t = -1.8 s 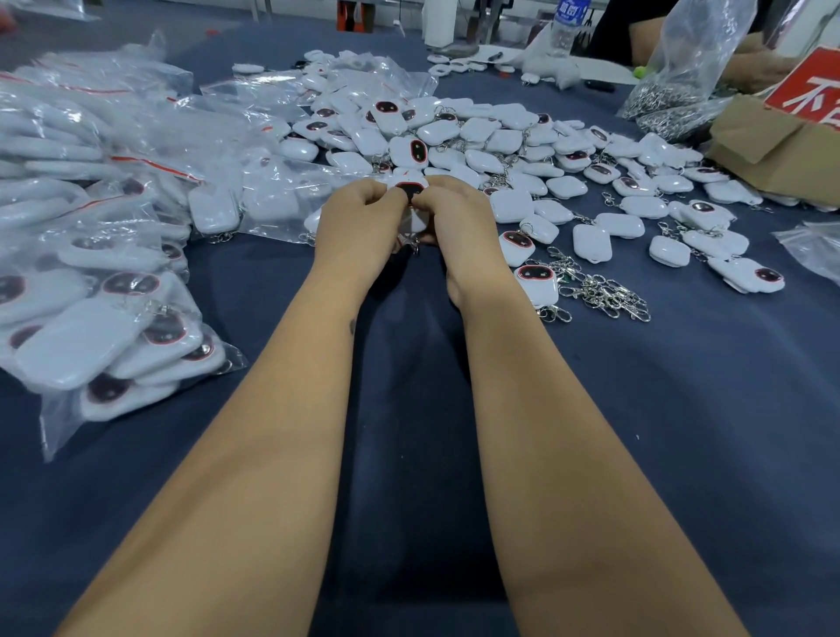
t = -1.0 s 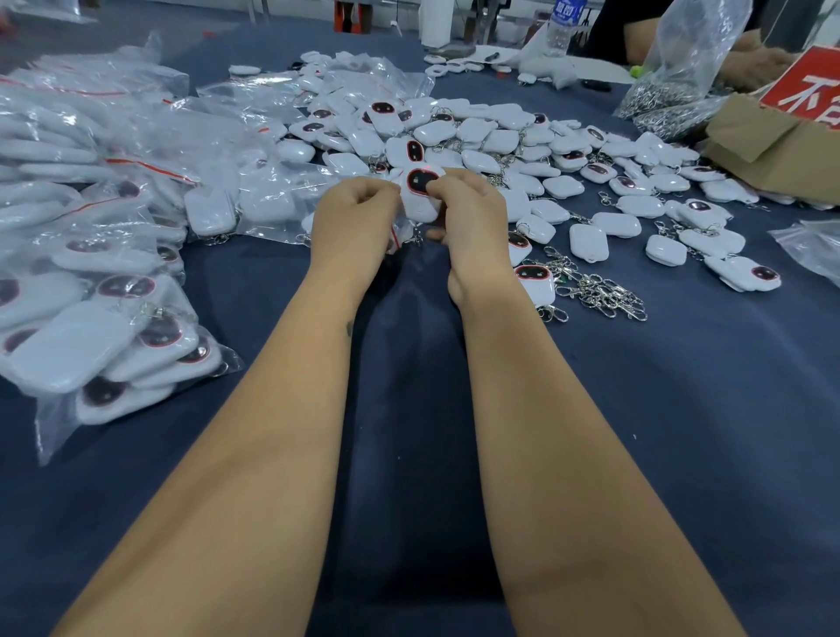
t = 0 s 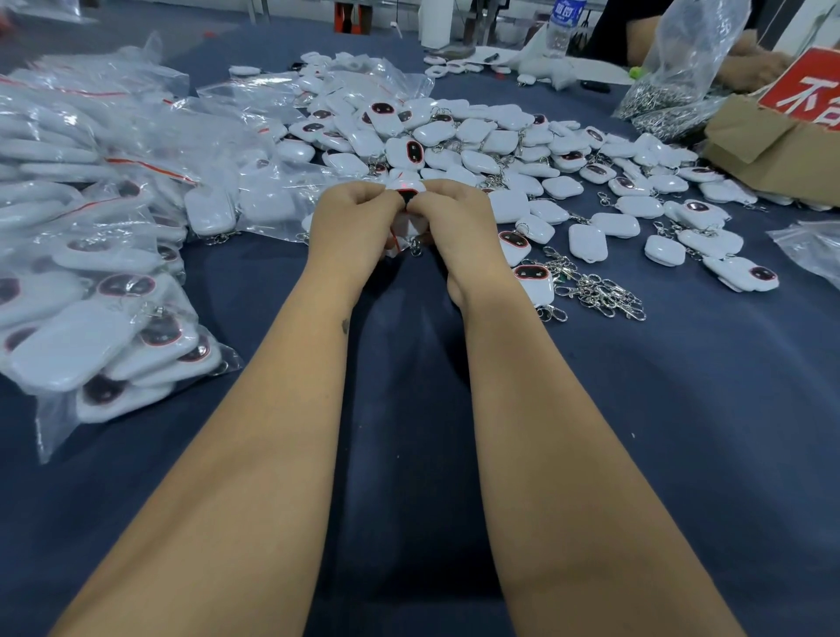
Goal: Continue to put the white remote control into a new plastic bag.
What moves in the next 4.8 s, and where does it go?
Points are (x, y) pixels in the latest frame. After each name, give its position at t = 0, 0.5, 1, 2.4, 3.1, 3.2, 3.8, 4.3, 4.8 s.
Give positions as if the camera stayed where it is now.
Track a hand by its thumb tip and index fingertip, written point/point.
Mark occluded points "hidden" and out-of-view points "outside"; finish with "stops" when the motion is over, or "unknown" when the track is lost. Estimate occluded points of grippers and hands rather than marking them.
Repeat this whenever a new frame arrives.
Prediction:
clear zip bag with red seal: (391, 239) (393, 240) (389, 187) (390, 188) (406, 197) (402, 196) (404, 202) (372, 203) (373, 195)
white remote with key clasp: (408, 206) (408, 208) (405, 205) (407, 206) (439, 198) (500, 199) (745, 321) stops
left hand: (399, 198)/(407, 207) (401, 203)/(408, 213) (396, 199)/(408, 208) (395, 201)/(413, 206) (402, 217)/(422, 196) (400, 219)/(415, 198) (399, 219)/(413, 208) (420, 235)/(424, 208) (382, 235)/(412, 220)
right hand: (410, 216)/(393, 201) (409, 234)/(399, 199) (418, 231)/(393, 205) (419, 229)/(390, 206) (444, 192)/(436, 178) (506, 187)/(504, 174) (551, 224)/(558, 240) (443, 204)/(437, 188) (469, 185)/(468, 170)

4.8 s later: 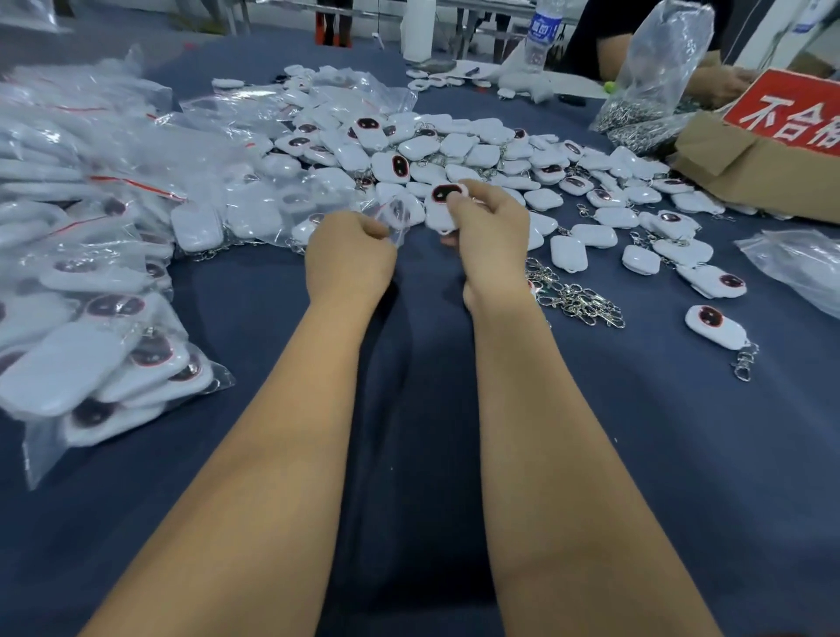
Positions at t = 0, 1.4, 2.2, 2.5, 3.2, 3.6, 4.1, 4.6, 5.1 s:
clear zip bag with red seal: (361, 210) (328, 204) (324, 202) (324, 202) (324, 198) (339, 193) (314, 196) (339, 205) (323, 196)
white remote without clasp: (445, 208) (562, 261) stops
white remote with key clasp: hidden (411, 207) (404, 223) (406, 225) (404, 225) (439, 196) (405, 204) (423, 211) hidden
left hand: (371, 249)/(400, 234) (399, 219)/(409, 245) (394, 220)/(412, 222) (395, 219)/(415, 211) (392, 218)/(409, 219) (379, 222)/(379, 210) (373, 198)/(374, 197) (398, 226)/(405, 231) (334, 225)/(333, 198)
right hand: (455, 200)/(453, 185) (413, 203)/(398, 192) (405, 246)/(404, 220) (411, 227)/(401, 209) (407, 234)/(394, 215) (438, 197)/(447, 182) (394, 213)/(393, 202) (449, 237)/(437, 202) (444, 235)/(450, 183)

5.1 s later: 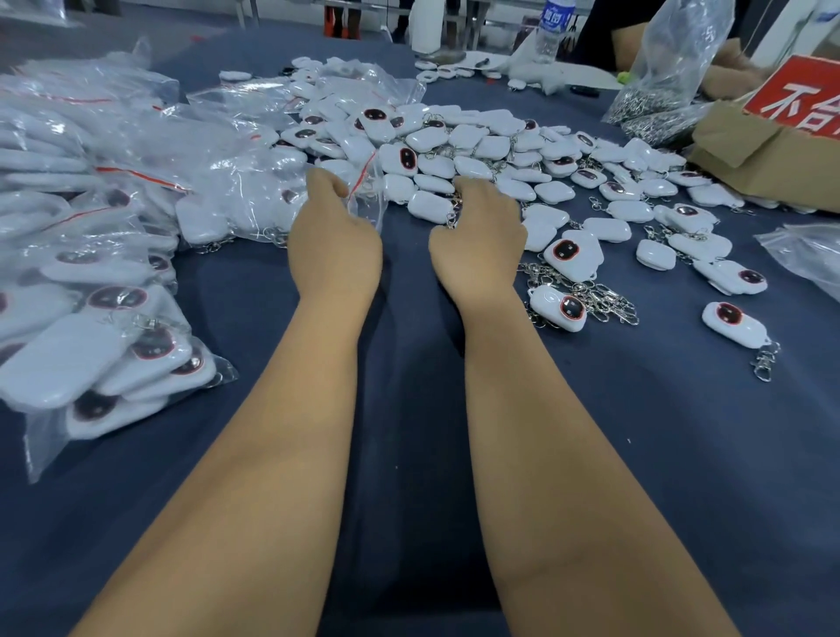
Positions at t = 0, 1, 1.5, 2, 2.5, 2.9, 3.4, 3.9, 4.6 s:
clear zip bag with red seal: (328, 188) (307, 201) (306, 200) (307, 200) (307, 200) (308, 199) (316, 192) (292, 199) (312, 202)
white remote with key clasp: hidden (407, 204) (407, 203) (410, 209) (409, 211) (408, 209) (431, 169) (403, 210) hidden
left hand: (339, 218)/(338, 190) (375, 210)/(387, 226) (380, 216)/(397, 233) (393, 216)/(410, 214) (398, 204)/(406, 215) (396, 200)/(401, 208) (364, 215)/(377, 229) (383, 185)/(384, 173) (357, 223)/(388, 207)
right hand: (452, 228)/(458, 175) (405, 230)/(389, 213) (399, 230)/(388, 206) (411, 204)/(400, 197) (408, 211)/(396, 199) (405, 215)/(393, 198) (431, 181)/(443, 165) (397, 210)/(379, 197) (460, 211)/(449, 190)

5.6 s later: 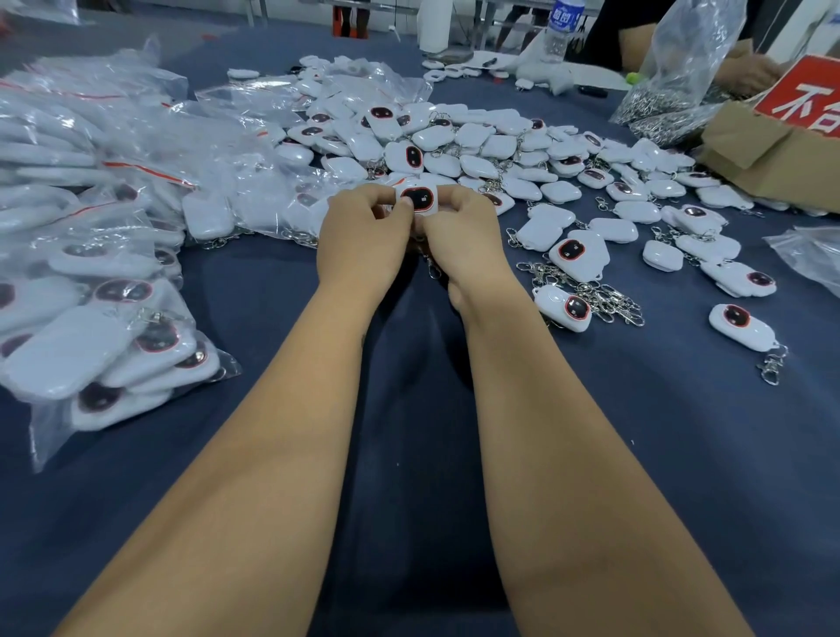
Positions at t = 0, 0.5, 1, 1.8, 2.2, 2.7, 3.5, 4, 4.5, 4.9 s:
clear zip bag with red seal: (308, 205) (308, 204) (308, 206) (285, 201) (289, 200) (304, 170) (304, 208) (290, 206) stops
white remote with key clasp: (417, 204) (418, 207) (417, 209) (407, 175) (406, 205) hidden hidden hidden hidden hidden
white remote with key clasp: (404, 158) (404, 158) (404, 158) (404, 158) (404, 158) (404, 158) (447, 177) (412, 196) (407, 196) (409, 205)
left hand: (405, 195)/(411, 204) (403, 194)/(411, 201) (405, 197)/(409, 208) (367, 186)/(378, 186) (386, 184)/(391, 172) (287, 137)/(291, 141) (380, 212)/(406, 213) (374, 206)/(400, 183) (399, 191)/(414, 201) (398, 205)/(409, 215)
right hand: (415, 223)/(407, 200) (420, 209)/(406, 192) (419, 215)/(406, 194) (407, 188)/(419, 188) (402, 216)/(388, 203) (439, 124)/(456, 88) (444, 177)/(449, 177) (404, 214)/(391, 205) (400, 216)/(391, 218) (409, 206)/(404, 196)

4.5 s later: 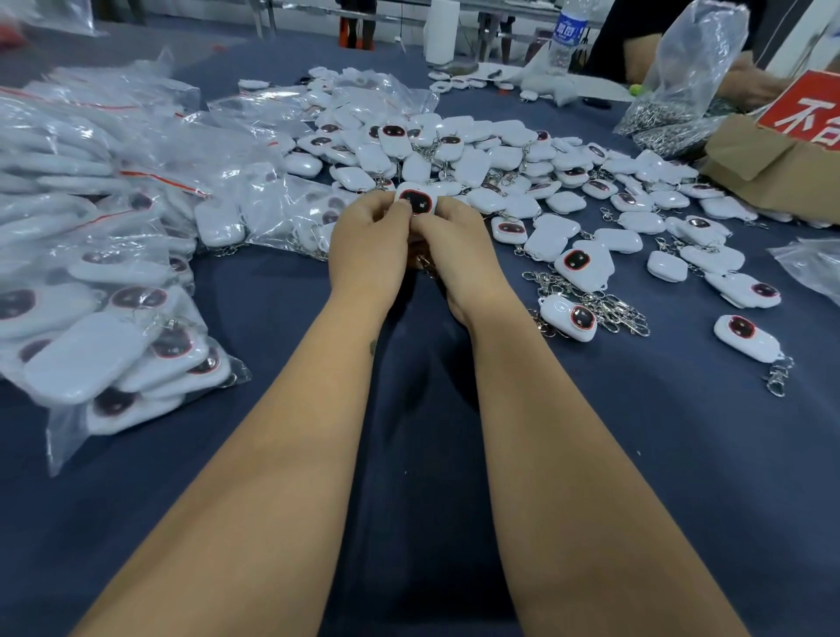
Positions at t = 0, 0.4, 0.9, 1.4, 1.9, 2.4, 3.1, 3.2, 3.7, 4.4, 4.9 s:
white remote with key clasp: (415, 206) (417, 215) (418, 215) (413, 209) (419, 185) (398, 199) hidden hidden hidden hidden hidden
white remote with key clasp: hidden hidden hidden hidden hidden hidden (444, 218) (435, 230) (443, 209) (428, 213) (422, 220)
left hand: (408, 201)/(422, 211) (406, 215)/(417, 224) (410, 208)/(419, 221) (402, 203)/(413, 215) (374, 202)/(375, 184) (400, 193)/(403, 173) (367, 213)/(373, 197) (357, 212)/(364, 180) (399, 221)/(425, 210) (414, 206)/(426, 208) (409, 208)/(430, 204)
right hand: (407, 225)/(398, 227) (416, 216)/(412, 206) (421, 216)/(414, 202) (412, 204)/(408, 202) (427, 193)/(447, 188) (404, 228)/(389, 243) (441, 218)/(426, 230) (457, 201)/(455, 231) (441, 201)/(449, 199) (421, 239)/(417, 207) (429, 231)/(407, 201)

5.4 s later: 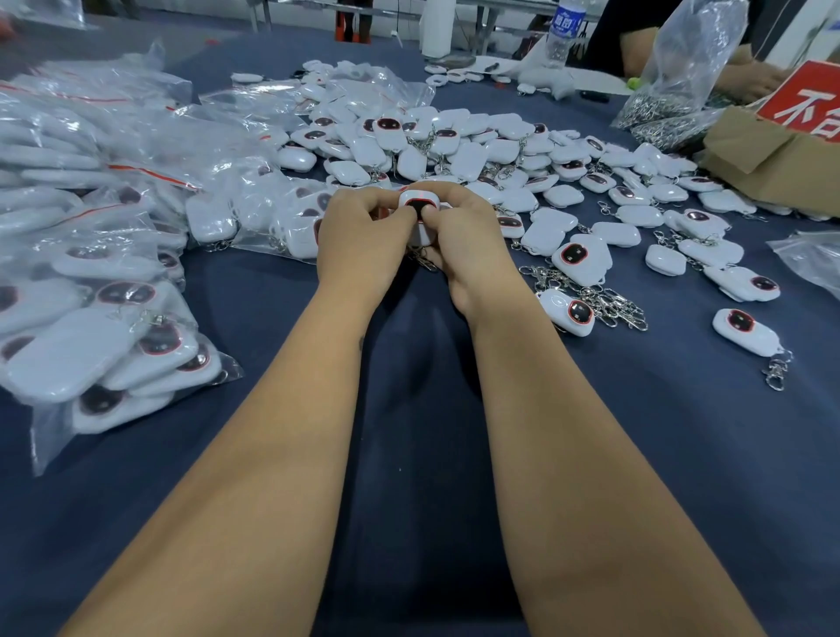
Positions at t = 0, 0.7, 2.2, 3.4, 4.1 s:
white remote with key clasp: (509, 225) (509, 225) hidden (416, 210) (415, 213)
left hand: (413, 208)/(428, 203) (403, 207)/(416, 224) (378, 214)/(400, 208) (389, 221)/(403, 226) (402, 207)/(416, 211)
right hand: (429, 222)/(408, 196) (421, 231)/(402, 204) (473, 244)/(479, 230) (418, 230)/(405, 211) (420, 221)/(407, 208)

